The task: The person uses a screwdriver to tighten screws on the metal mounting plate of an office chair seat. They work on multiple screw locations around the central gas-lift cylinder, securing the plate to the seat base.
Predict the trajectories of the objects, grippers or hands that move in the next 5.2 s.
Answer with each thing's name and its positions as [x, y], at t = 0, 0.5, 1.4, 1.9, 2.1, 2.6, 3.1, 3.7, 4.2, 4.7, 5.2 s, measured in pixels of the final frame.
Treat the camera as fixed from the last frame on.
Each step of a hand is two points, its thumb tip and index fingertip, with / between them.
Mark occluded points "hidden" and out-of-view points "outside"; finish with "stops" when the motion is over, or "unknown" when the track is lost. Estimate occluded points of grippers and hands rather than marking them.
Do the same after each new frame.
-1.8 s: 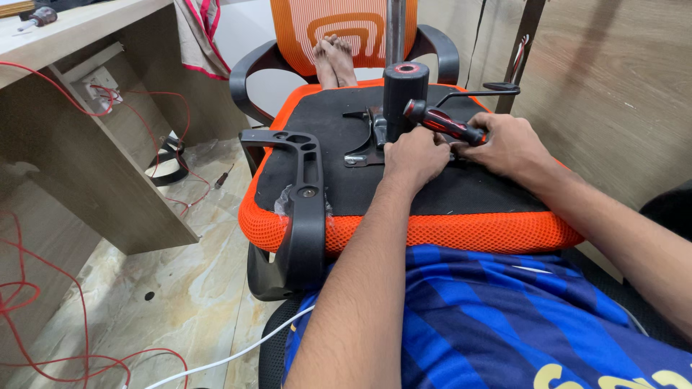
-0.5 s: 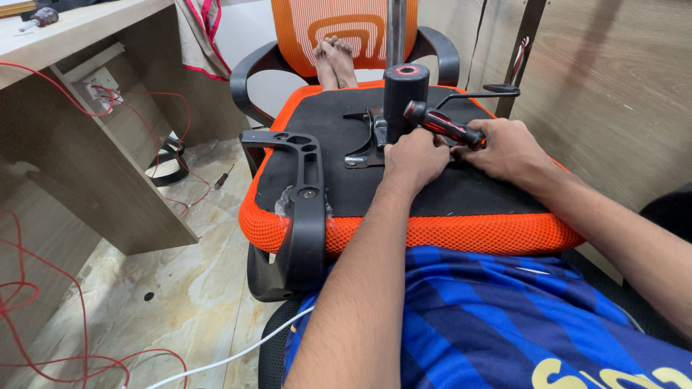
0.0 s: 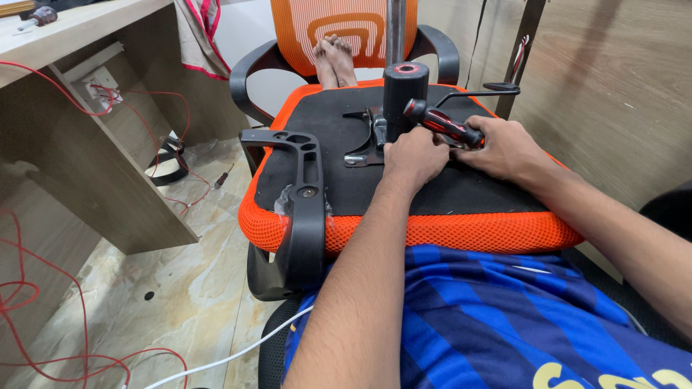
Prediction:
right hand: [458, 154]/[466, 138] [459, 152]/[468, 136] [460, 151]/[466, 139] [460, 153]/[460, 137] [457, 154]/[461, 122] [459, 152]/[468, 138] [459, 151]/[466, 135] [458, 151]/[466, 136] [458, 155]/[458, 122] [461, 153]/[456, 137] [461, 154]/[463, 139]

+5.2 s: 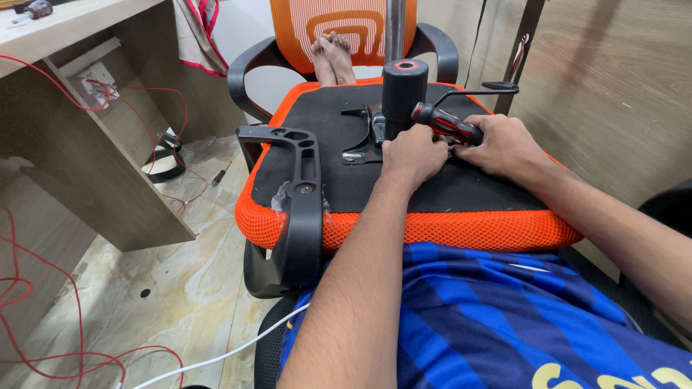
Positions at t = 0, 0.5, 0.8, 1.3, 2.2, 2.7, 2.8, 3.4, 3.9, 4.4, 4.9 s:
red and black screwdriver: [457, 128] [460, 129] [458, 129] [458, 128] [446, 127] [442, 130] [444, 132] [446, 129] [449, 131] [447, 128] [480, 101]
left hand: [437, 147]/[438, 152] [439, 147]/[437, 150] [441, 144]/[437, 148] [440, 146]/[439, 149] [428, 139]/[428, 140] [430, 162]/[432, 150] [433, 170]/[428, 154] [418, 151]/[424, 133] [429, 155]/[427, 137] [428, 156]/[427, 148] [436, 155]/[436, 144]
right hand: [460, 152]/[462, 137] [464, 155]/[456, 124] [453, 150]/[472, 131] [462, 152]/[459, 133] [441, 152]/[444, 132] [442, 157]/[432, 148] [443, 155]/[431, 145] [438, 151]/[431, 135] [436, 148]/[433, 135] [445, 151]/[452, 140] [465, 125]/[468, 114]

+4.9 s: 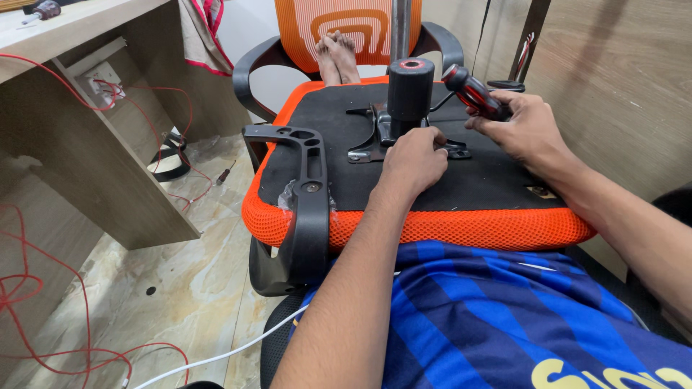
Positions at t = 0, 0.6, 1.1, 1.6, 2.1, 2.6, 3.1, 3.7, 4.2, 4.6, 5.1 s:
red and black screwdriver: [484, 100] [468, 130] stops
right hand: [469, 125]/[472, 113] [467, 152]/[467, 137] [459, 152]/[473, 142] [461, 153]/[469, 140] [458, 155]/[464, 135] [460, 152]/[464, 131] [456, 152]/[476, 147] [457, 151]/[470, 138] [462, 152]/[465, 136] [452, 152]/[468, 142] [456, 153]/[468, 138]

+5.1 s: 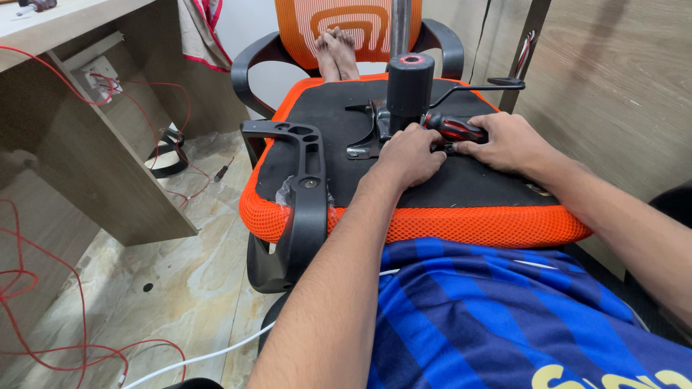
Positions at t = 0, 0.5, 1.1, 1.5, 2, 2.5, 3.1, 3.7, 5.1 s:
red and black screwdriver: [464, 130] [464, 130] [476, 104] [515, 59] [505, 57] [505, 57] [505, 58] [488, 55] [515, 62]
left hand: [443, 156]/[439, 141] [443, 156]/[439, 141] [449, 151]/[439, 138] [457, 153]/[456, 142] [457, 150]/[458, 142] [457, 151]/[459, 141] [457, 150]/[458, 140] [461, 148]/[460, 133] [466, 151]/[457, 147]
right hand: [456, 150]/[468, 135] [457, 149]/[466, 129] [464, 119]/[472, 124] [529, 23]/[512, 39] [520, 15]/[505, 31] [519, 16]/[504, 30] [523, 17]/[507, 31] [496, 21]/[484, 31] [529, 49]/[515, 50]

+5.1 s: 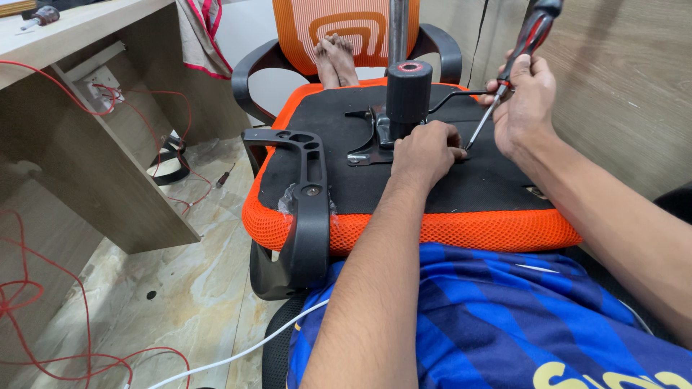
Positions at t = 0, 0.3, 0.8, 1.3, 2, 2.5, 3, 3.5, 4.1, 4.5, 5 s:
red and black screwdriver: [512, 67] [533, 52] [470, 108] [468, 116] [467, 114] [467, 126] [465, 128] [469, 122] [469, 123] [478, 108] [496, 57]
left hand: [465, 156]/[457, 152] [458, 146]/[453, 145] [459, 142]/[453, 141] [464, 160]/[456, 148] [459, 159]/[451, 149] [460, 160]/[446, 145] [459, 161]/[451, 148] [460, 161]/[454, 150] [459, 160]/[451, 148] [459, 159]/[451, 149] [463, 154]/[459, 140]
right hand: [525, 55]/[512, 55] [504, 48]/[519, 44] [464, 138]/[456, 133] [467, 148]/[471, 135] [458, 141]/[467, 139] [467, 150]/[462, 133] [455, 153]/[468, 145] [463, 147]/[464, 144] [461, 148]/[466, 147] [467, 129]/[481, 132] [492, 36]/[498, 30]

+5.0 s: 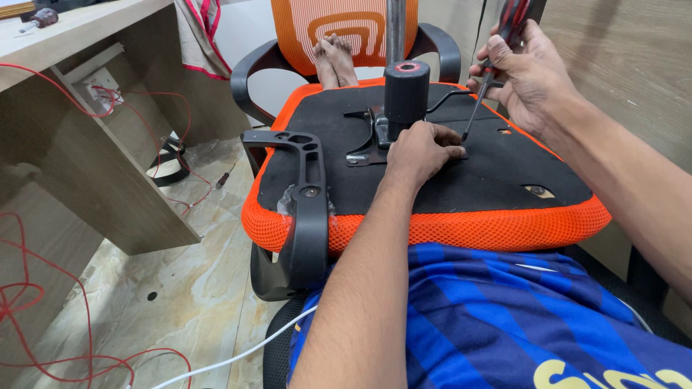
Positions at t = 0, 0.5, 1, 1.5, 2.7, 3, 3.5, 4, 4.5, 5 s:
red and black screwdriver: [494, 58] [486, 61] [465, 61] [468, 63] [477, 63] [483, 66] [469, 66] [462, 65] [468, 64] [478, 64]
left hand: [463, 155]/[458, 141] [470, 147]/[454, 143] [467, 140]/[461, 134] [465, 140]/[465, 141] [466, 141]/[465, 139] [473, 147]/[463, 142] [470, 145]/[462, 140] [461, 145]/[464, 143] [465, 139]/[457, 133] [475, 149]/[458, 138]
right hand: [490, 38]/[496, 31] [471, 52]/[481, 39] [458, 72]/[464, 49] [468, 68]/[461, 51] [461, 69]/[454, 62] [467, 76]/[473, 61] [465, 74]/[459, 67] [460, 78]/[448, 73] [453, 79]/[452, 67] [460, 76]/[460, 68]

